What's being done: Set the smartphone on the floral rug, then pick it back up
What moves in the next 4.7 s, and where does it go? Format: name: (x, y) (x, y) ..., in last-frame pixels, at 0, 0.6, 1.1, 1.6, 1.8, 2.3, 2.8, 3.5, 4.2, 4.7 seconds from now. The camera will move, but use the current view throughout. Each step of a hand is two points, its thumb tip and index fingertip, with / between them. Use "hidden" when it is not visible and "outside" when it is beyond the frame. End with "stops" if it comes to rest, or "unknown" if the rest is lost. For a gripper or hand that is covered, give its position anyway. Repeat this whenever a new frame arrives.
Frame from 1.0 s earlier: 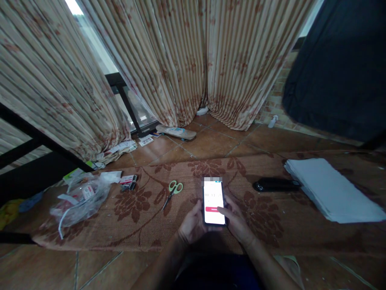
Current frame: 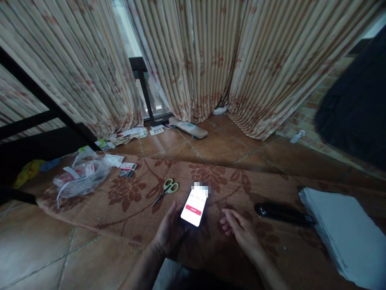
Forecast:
left hand: (180, 202)/(194, 205) (176, 233)/(176, 237) (258, 266)/(261, 268) (258, 242)/(264, 243) (255, 245)/(262, 243) (245, 234)/(251, 235) (238, 227)/(243, 227) (238, 222)/(239, 224) (238, 221)/(239, 224) (236, 219)/(237, 223)
right hand: (226, 212)/(221, 212) (258, 237)/(250, 229) (269, 243)/(258, 234) (274, 228)/(265, 222) (265, 220)/(259, 218) (289, 250)/(282, 252) outside (294, 248)/(287, 248) (303, 255)/(297, 259) unknown

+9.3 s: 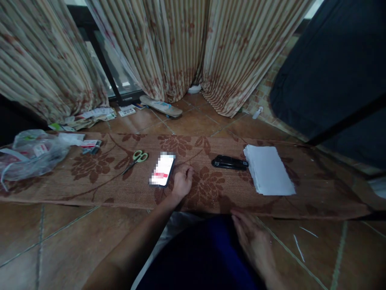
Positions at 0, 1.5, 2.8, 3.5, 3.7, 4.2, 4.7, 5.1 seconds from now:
right hand: (235, 218)/(230, 212) (202, 180)/(201, 183) (248, 225)/(245, 226) (216, 199)/(213, 204) (217, 199)/(214, 203) (214, 202)/(212, 207) (264, 237)/(259, 233) (217, 195)/(212, 193)

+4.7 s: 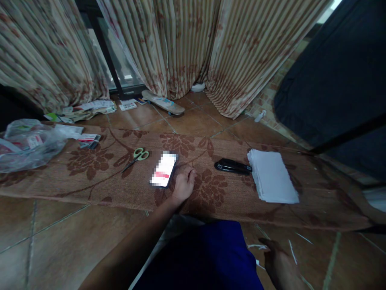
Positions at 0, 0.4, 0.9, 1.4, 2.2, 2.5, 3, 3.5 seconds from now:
right hand: (266, 246)/(259, 241) (221, 200)/(215, 198) (212, 193)/(210, 197) (199, 190)/(198, 195) (199, 215)/(195, 216) (210, 208)/(207, 210) (198, 223)/(194, 225) (191, 214)/(189, 218)

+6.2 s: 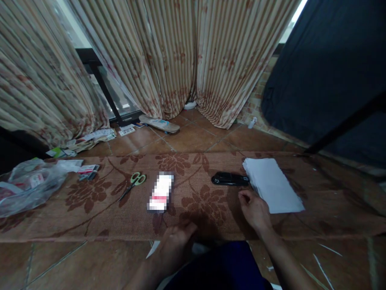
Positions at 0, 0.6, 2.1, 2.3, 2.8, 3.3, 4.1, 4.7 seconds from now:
black stapler: (230, 179) (228, 178) (227, 170) stops
right hand: (242, 195)/(239, 194) (232, 182)/(228, 174) (237, 201)/(232, 203) (223, 203)/(223, 214) (218, 208)/(217, 209) (246, 200)/(243, 199) (244, 188)/(240, 190) (230, 187)/(228, 192)

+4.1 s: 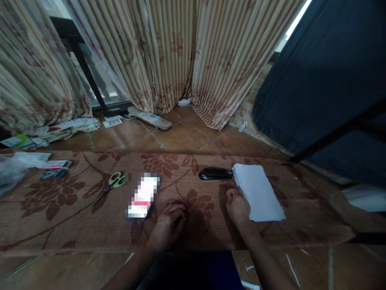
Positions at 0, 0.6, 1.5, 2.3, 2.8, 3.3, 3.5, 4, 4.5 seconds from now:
left hand: (185, 218)/(186, 222) (184, 218)/(185, 223) (191, 221)/(193, 205) (196, 210)/(194, 194) (194, 214)/(191, 199) (188, 227)/(190, 212) (179, 236)/(186, 221) (186, 242)/(185, 214) (187, 244)/(185, 214)
right hand: (232, 194)/(227, 197) (218, 193)/(215, 197) unknown

